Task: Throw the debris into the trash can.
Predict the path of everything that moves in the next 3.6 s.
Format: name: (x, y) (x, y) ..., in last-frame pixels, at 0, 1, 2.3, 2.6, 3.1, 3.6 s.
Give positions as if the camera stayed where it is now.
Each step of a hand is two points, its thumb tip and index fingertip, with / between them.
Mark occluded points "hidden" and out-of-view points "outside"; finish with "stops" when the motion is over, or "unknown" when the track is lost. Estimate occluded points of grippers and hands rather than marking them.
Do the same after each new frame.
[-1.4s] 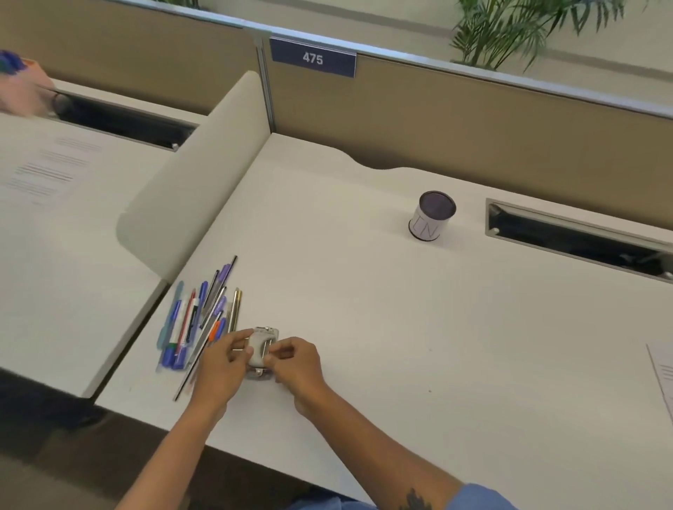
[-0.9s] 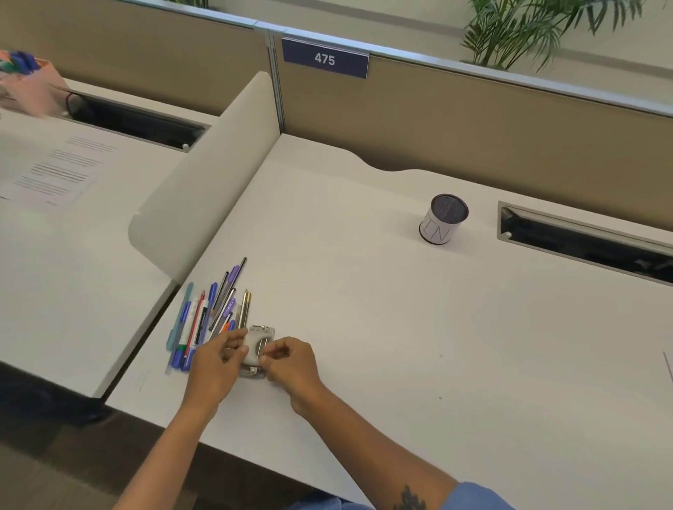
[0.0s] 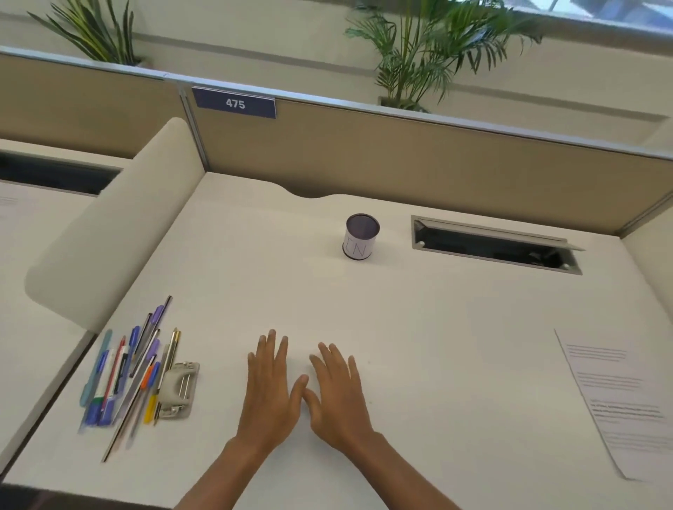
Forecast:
left hand: (300, 374)/(281, 338) (349, 372)/(342, 343) stops
right hand: (306, 385)/(311, 354) (389, 396)/(389, 374) (384, 361)/(375, 361) (373, 361)/(373, 363) (377, 365)/(371, 369) (390, 350)/(379, 348)

